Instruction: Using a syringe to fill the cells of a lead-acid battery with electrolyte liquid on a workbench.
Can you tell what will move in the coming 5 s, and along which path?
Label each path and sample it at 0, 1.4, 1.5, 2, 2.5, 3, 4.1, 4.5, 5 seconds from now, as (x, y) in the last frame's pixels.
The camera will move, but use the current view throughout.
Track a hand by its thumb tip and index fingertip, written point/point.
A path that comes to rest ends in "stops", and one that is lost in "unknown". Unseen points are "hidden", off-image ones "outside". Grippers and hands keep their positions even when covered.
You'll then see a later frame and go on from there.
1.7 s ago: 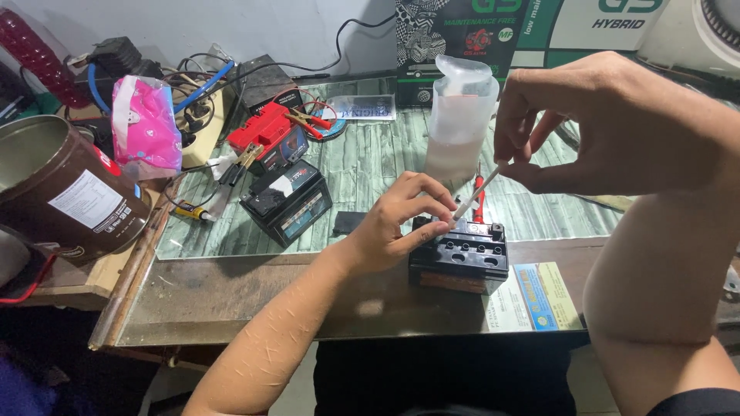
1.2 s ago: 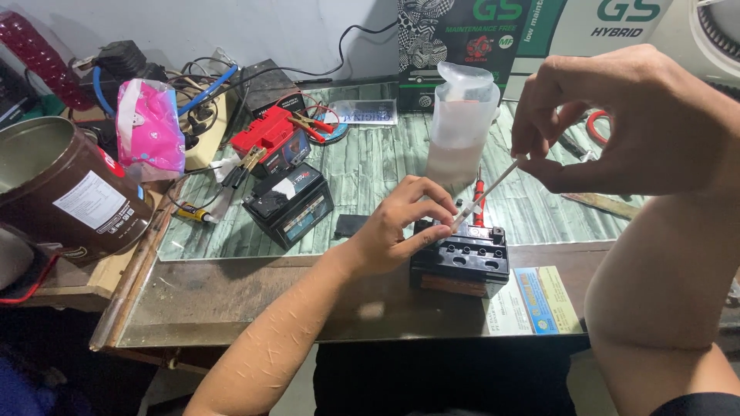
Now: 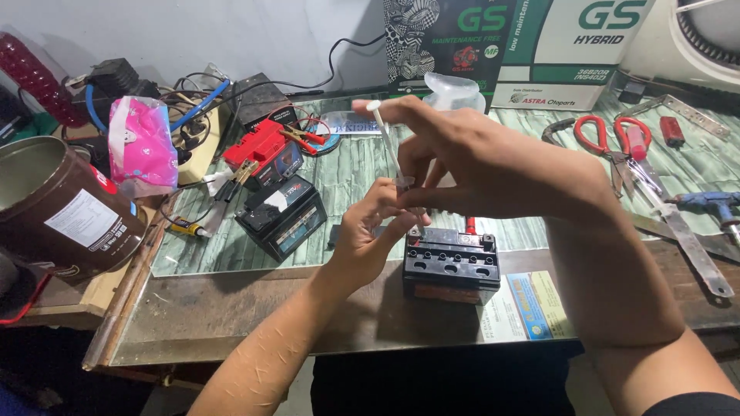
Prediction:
thin clear plastic syringe: (399, 176) (491, 64) (492, 63) (499, 52) (535, 30) (433, 204) (446, 221) stops
left hand: (413, 218)/(421, 215) (408, 201)/(409, 210) (408, 201)/(409, 210) (405, 198)/(411, 213) (407, 198)/(411, 214) (406, 199)/(410, 215) (443, 239)/(443, 229) stops
right hand: (396, 205)/(378, 136) (499, 16)/(509, 21) (498, 14)/(513, 22) (502, 12)/(513, 10) outside (423, 202)/(431, 181) (456, 210)/(457, 208) (458, 207)/(463, 211) (470, 193)/(477, 180)

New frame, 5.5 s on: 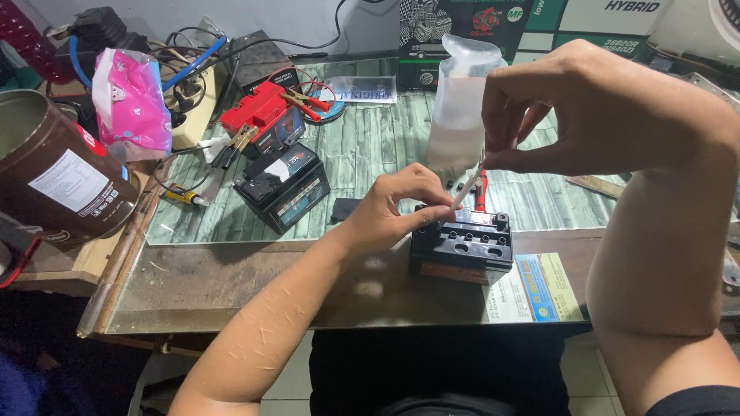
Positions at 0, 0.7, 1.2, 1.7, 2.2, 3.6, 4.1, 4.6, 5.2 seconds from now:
thin clear plastic syringe: (462, 194) (468, 189) (470, 186) (472, 185) (475, 183) outside (544, 5) (538, 13) (535, 14)
left hand: (448, 215)/(455, 206) (448, 216)/(454, 206) (448, 217)/(454, 207) (450, 219)/(454, 209) (450, 219)/(455, 210) (401, 156)/(405, 162) (404, 159)/(408, 171) (406, 163)/(410, 175) (406, 164)/(412, 180)
right hand: (487, 166)/(501, 145) (502, 156)/(507, 133) (513, 141)/(516, 108) (526, 134)/(559, 102) (534, 118)/(574, 93) outside outside outside outside

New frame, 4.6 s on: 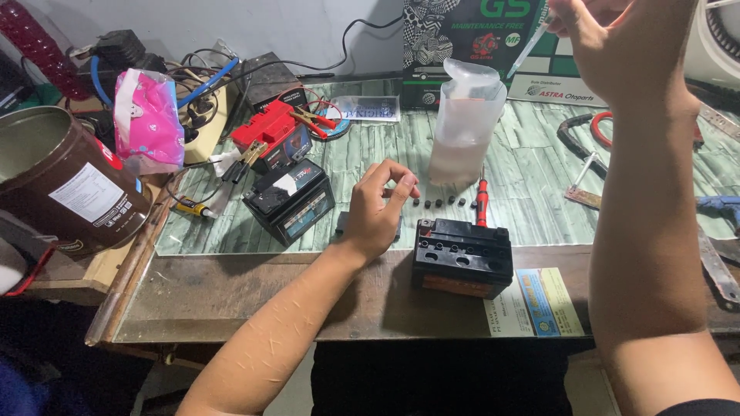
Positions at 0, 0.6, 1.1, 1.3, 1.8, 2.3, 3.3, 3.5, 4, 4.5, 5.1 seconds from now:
thin clear plastic syringe: (534, 40) (532, 41) (506, 106) (451, 195) (436, 196) (452, 210) (460, 203) (461, 200) (463, 194) (463, 191) (453, 184)
left hand: (410, 178)/(414, 190) (410, 180)/(416, 195) (411, 180)/(417, 196) (412, 180)/(418, 197) (426, 201)/(429, 207) (451, 227)/(452, 225) (451, 227)/(460, 229) (450, 225)/(460, 227) (450, 224)/(457, 229) (450, 224)/(458, 230) (449, 216)/(460, 212)
right hand: outside outside/(553, 14) (515, 81)/(525, 48) (449, 187)/(451, 160) (431, 189)/(438, 169) (460, 205)/(461, 201) (473, 179)/(481, 183) (478, 167)/(488, 166) (486, 139)/(505, 109) (488, 136)/(512, 94) (468, 149)/(467, 91)

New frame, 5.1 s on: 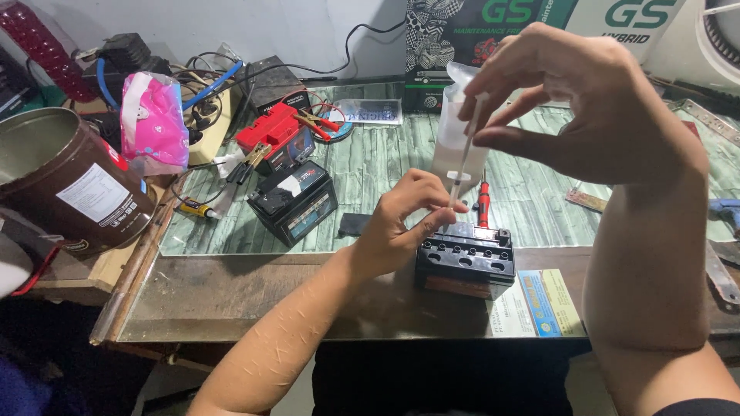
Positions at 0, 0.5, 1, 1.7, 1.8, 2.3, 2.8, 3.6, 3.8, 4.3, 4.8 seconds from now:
thin clear plastic syringe: (457, 185) (518, 52) (528, 32) (542, 25) (541, 25) (520, 43) (555, 20) (551, 151) (565, 122) (453, 193) (467, 189)
left hand: (452, 216)/(462, 213) (474, 74)/(484, 54) unknown
right hand: (472, 149)/(471, 92) (510, 40)/outside (518, 20)/outside (532, 17)/outside (533, 14)/outside (515, 26)/(539, 14) outside (549, 148)/(555, 109) (567, 122)/(598, 63) (452, 187)/(465, 175) (462, 187)/(477, 174)

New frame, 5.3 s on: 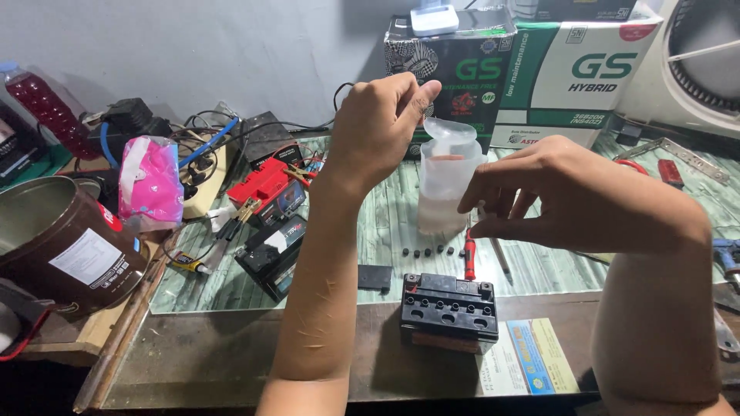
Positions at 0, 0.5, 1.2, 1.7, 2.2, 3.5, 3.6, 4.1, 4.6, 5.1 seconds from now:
thin clear plastic syringe: (495, 243) (533, 237) (524, 217) (517, 197) (519, 196) (518, 186) (518, 200) (476, 235) (421, 265) (426, 263)
left hand: (435, 87)/(403, 120) (459, 105)/(442, 87) outside outside outside (500, 170)/(485, 172) (497, 213)/(485, 198) (480, 254)/(458, 257) (424, 281)/(420, 276) (427, 282)/(424, 277)
right hand: (468, 236)/(467, 224) (496, 216)/(524, 208) (519, 206)/(537, 195) (511, 184)/(528, 181) (507, 190)/(524, 183) (533, 191)/(528, 179) (533, 203)/(527, 189) (476, 221)/(472, 209) (408, 248)/(415, 247) (409, 247)/(416, 245)

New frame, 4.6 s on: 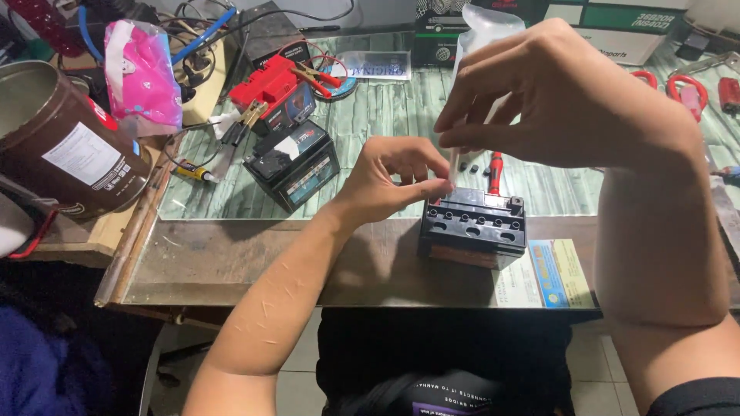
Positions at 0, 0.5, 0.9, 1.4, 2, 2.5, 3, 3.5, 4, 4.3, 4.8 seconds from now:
thin clear plastic syringe: (453, 168) (460, 165) (469, 175) (467, 188) (464, 180) stops
left hand: (453, 188)/(448, 182) (455, 189)/(453, 184) (463, 195)/(460, 194) (466, 208)/(460, 202) (460, 206)/(459, 202) (458, 204)/(456, 199) (455, 202)/(461, 192) (453, 201)/(457, 193) (452, 202)/(458, 192) (452, 197)/(461, 177) (452, 194)/(460, 187)
right hand: (443, 145)/(452, 145) (446, 143)/(453, 141) (467, 171)/(473, 167) (469, 180)/(492, 167) (475, 162)/(485, 167) (486, 151)/(497, 146) (473, 157)/(481, 149) (483, 147)/(492, 138) (492, 136)/(502, 131) stops

